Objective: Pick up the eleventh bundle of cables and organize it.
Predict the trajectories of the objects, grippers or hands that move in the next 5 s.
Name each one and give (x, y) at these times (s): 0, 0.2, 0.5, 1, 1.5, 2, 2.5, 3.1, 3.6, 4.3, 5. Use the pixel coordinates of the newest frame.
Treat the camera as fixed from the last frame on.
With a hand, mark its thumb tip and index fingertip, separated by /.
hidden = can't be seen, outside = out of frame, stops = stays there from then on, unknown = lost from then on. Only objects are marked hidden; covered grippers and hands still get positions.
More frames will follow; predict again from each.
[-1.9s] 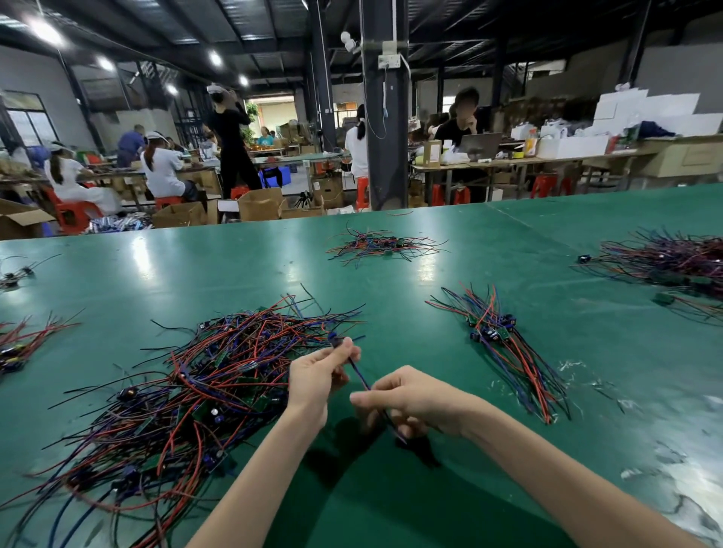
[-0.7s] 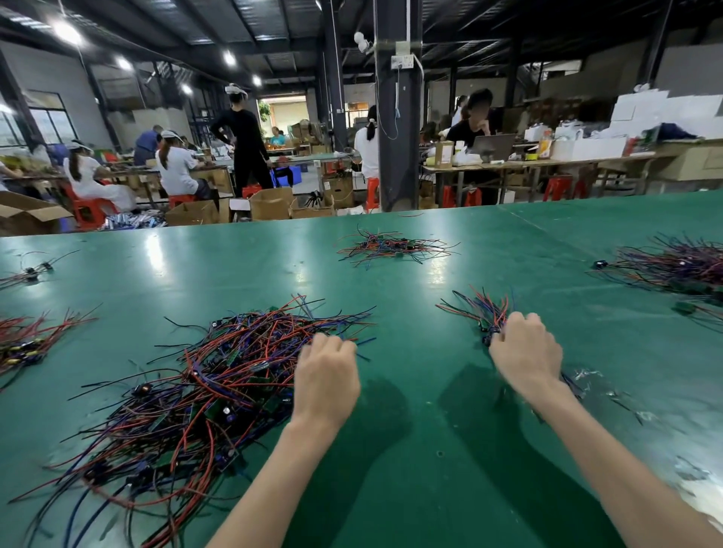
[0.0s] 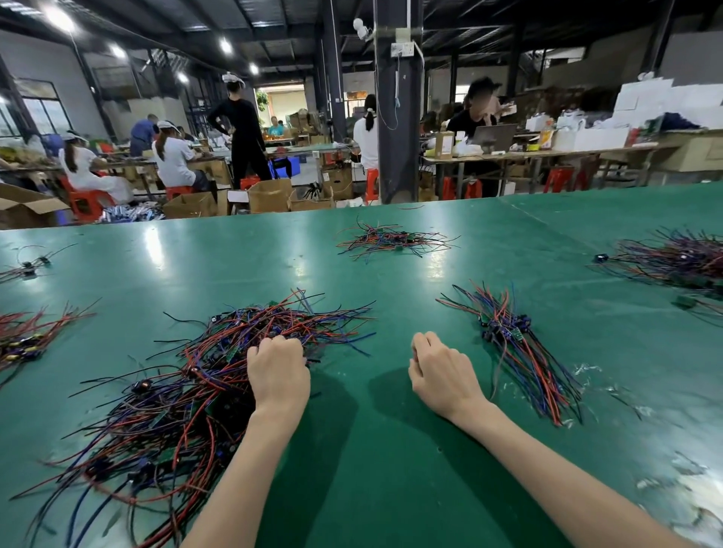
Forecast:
small circuit module with colored wires: hidden hidden (332, 332) (325, 369) (326, 369) (372, 350) (397, 361) (392, 379) (386, 386) (385, 387) (394, 390)
left hand: (301, 350)/(298, 350) (320, 342)/(312, 338) (333, 341)/(333, 323) (320, 357)/(317, 348) (309, 354)/(325, 358) (376, 353)/(370, 349) (401, 379)/(390, 364) (397, 364)/(403, 376) (394, 371)/(398, 377) (397, 372)/(407, 381) (399, 377)/(417, 385)
right hand: (412, 357)/(417, 356) (411, 356)/(417, 357) (410, 356)/(416, 357) (411, 357)/(416, 357) (408, 366)/(405, 359) (389, 362)/(396, 376) (396, 355)/(402, 356) (389, 362)/(397, 359) (404, 344)/(409, 367) (387, 361)/(403, 373) (392, 357)/(396, 370)

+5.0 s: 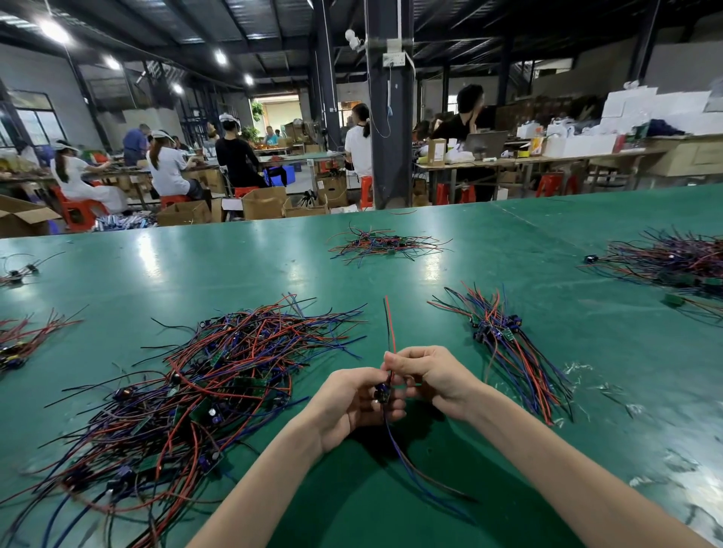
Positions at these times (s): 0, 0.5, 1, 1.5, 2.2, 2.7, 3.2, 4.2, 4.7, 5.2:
small circuit module with colored wires: (383, 391) (381, 394) (384, 399) (389, 412) (392, 414) (390, 416) (389, 423) (360, 361) (367, 357) (358, 354)
left hand: (388, 378)/(405, 385) (393, 379)/(398, 385) (397, 387)/(399, 389) (402, 404)/(403, 409) (406, 405)/(403, 412) (406, 405)/(402, 414) (411, 413)/(402, 422) (355, 339)/(372, 347) (377, 368)/(384, 379) (374, 364)/(373, 375)
right hand: (380, 358)/(384, 371) (382, 361)/(380, 374) (381, 366)/(377, 377) (391, 352)/(401, 357) (409, 333)/(417, 337) (415, 328)/(423, 339) (420, 332)/(423, 340) (360, 387)/(358, 395) (368, 387)/(365, 398) (359, 390)/(361, 400)

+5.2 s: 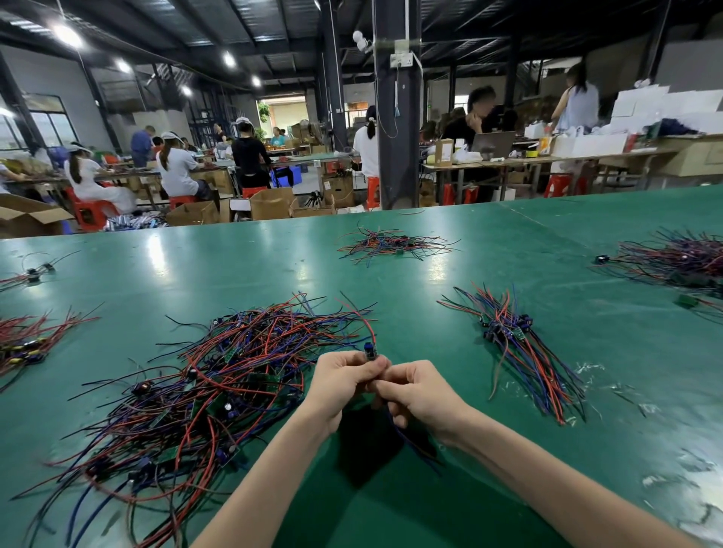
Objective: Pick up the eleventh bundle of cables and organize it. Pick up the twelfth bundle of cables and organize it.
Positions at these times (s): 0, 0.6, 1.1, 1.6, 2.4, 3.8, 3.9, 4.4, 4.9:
small circuit module with colored wires: (371, 351) (332, 337) (328, 333) (370, 346) (330, 338) (486, 326) hidden hidden hidden
left hand: (386, 361)/(386, 372) (347, 340)/(348, 343) (344, 335)/(342, 340) (387, 359)/(387, 359) (347, 344)/(344, 346) (390, 369)/(392, 358) (358, 359)/(363, 352) (287, 374)/(287, 362) (339, 333)/(338, 335)
right hand: (371, 386)/(373, 396) (354, 399)/(350, 411) (361, 397)/(352, 412) (376, 377)/(386, 387) (361, 421)/(371, 420) (485, 331)/(503, 323) (453, 339)/(467, 333) (414, 362)/(421, 365) (451, 351)/(464, 347)

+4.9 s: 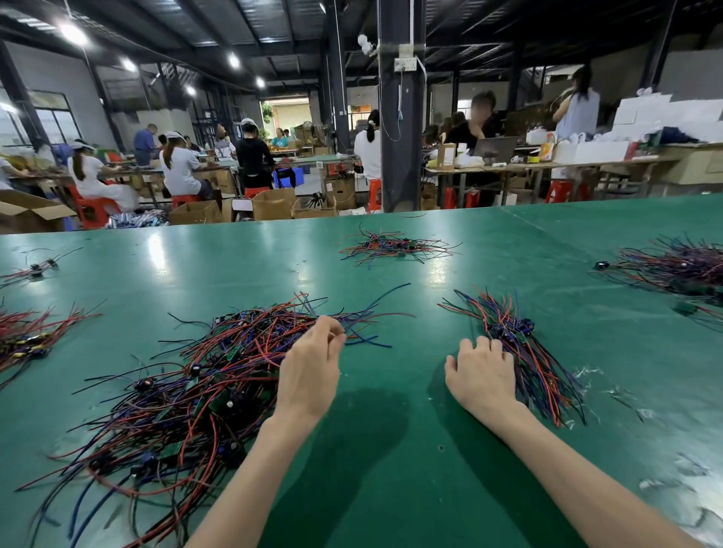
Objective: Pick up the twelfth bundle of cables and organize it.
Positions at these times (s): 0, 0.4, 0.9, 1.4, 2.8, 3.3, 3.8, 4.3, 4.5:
small circuit module with colored wires: (337, 329) (381, 361) (394, 366) (396, 361) (410, 387) (403, 392) (398, 398) (407, 410) (407, 420)
left hand: (341, 333)/(340, 335) (396, 366)/(385, 350) (385, 373)/(390, 343) (376, 373)/(386, 364) (409, 381)/(415, 390) (406, 377)/(411, 381) (406, 377)/(411, 382) (416, 390)/(413, 403) (422, 400)/(419, 409)
right hand: (451, 353)/(464, 349) (400, 367)/(387, 372) (401, 357)/(401, 361) (407, 350)/(408, 357) (400, 367)/(400, 366) (396, 368)/(398, 368) (394, 365)/(395, 368) (390, 368)/(402, 373) (403, 355)/(415, 361)

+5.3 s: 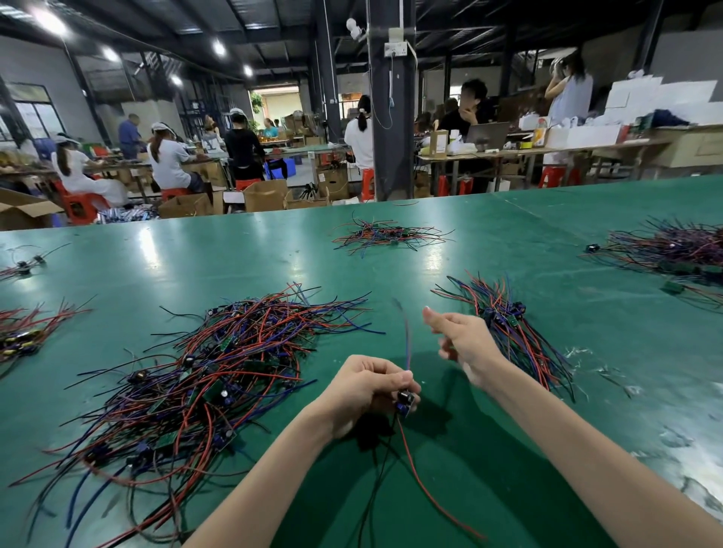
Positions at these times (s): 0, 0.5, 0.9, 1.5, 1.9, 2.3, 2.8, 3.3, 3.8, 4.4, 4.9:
small circuit module with colored wires: (403, 400) (397, 393) (394, 393) (400, 406) (400, 407) (399, 408) (401, 405) (405, 405) (365, 351) (377, 345) (380, 340)
left hand: (411, 379)/(413, 391) (403, 373)/(399, 384) (402, 373)/(397, 385) (413, 389)/(408, 398) (412, 391)/(406, 400) (414, 390)/(410, 399) (415, 384)/(411, 395) (416, 382)/(411, 393) (361, 331)/(364, 335) (377, 336)/(380, 331) (384, 351)/(389, 347)
right hand: (421, 311)/(423, 326) (383, 358)/(392, 362) (388, 345)/(396, 351) (421, 320)/(426, 330) (429, 317)/(429, 330) (436, 311)/(444, 318) (440, 303)/(442, 310) (428, 312)/(437, 324) (360, 379)/(362, 390) (373, 373)/(367, 383) (378, 367)/(370, 378)

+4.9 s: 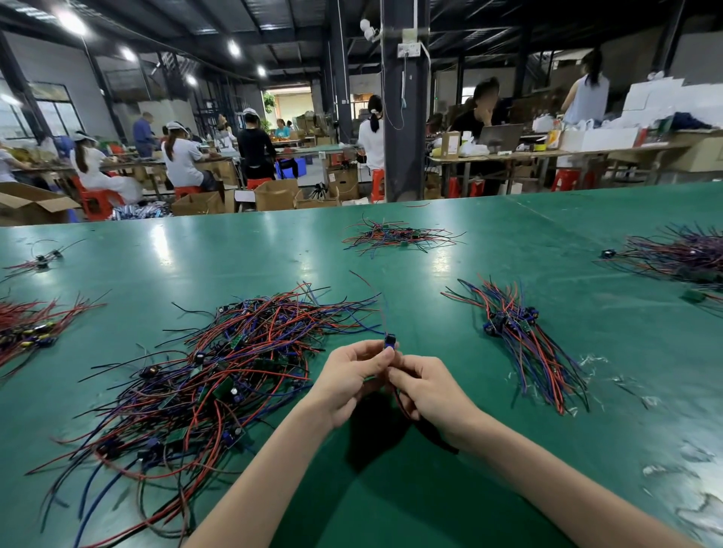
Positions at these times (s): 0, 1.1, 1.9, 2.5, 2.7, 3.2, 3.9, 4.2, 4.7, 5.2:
small circuit module with colored wires: (390, 342) (381, 337) (355, 319) (351, 319) (322, 312) (314, 312) (324, 314) (336, 315) (373, 330) (376, 331)
left hand: (393, 354)/(399, 349) (388, 346)/(393, 353) (363, 328)/(365, 333) (362, 326)/(363, 330) (331, 317)/(335, 322) (324, 316)/(328, 322) (335, 319)/(337, 320) (347, 319)/(347, 321) (381, 339)/(385, 342) (384, 339)/(390, 342)
right hand: (387, 369)/(379, 380) (385, 378)/(384, 395) (368, 406)/(363, 424) (373, 381)/(377, 391) (359, 397)/(364, 405) (361, 382)/(352, 388) (371, 400)/(367, 403) (370, 410)/(367, 414) (382, 374)/(379, 410) (382, 373)/(384, 391)

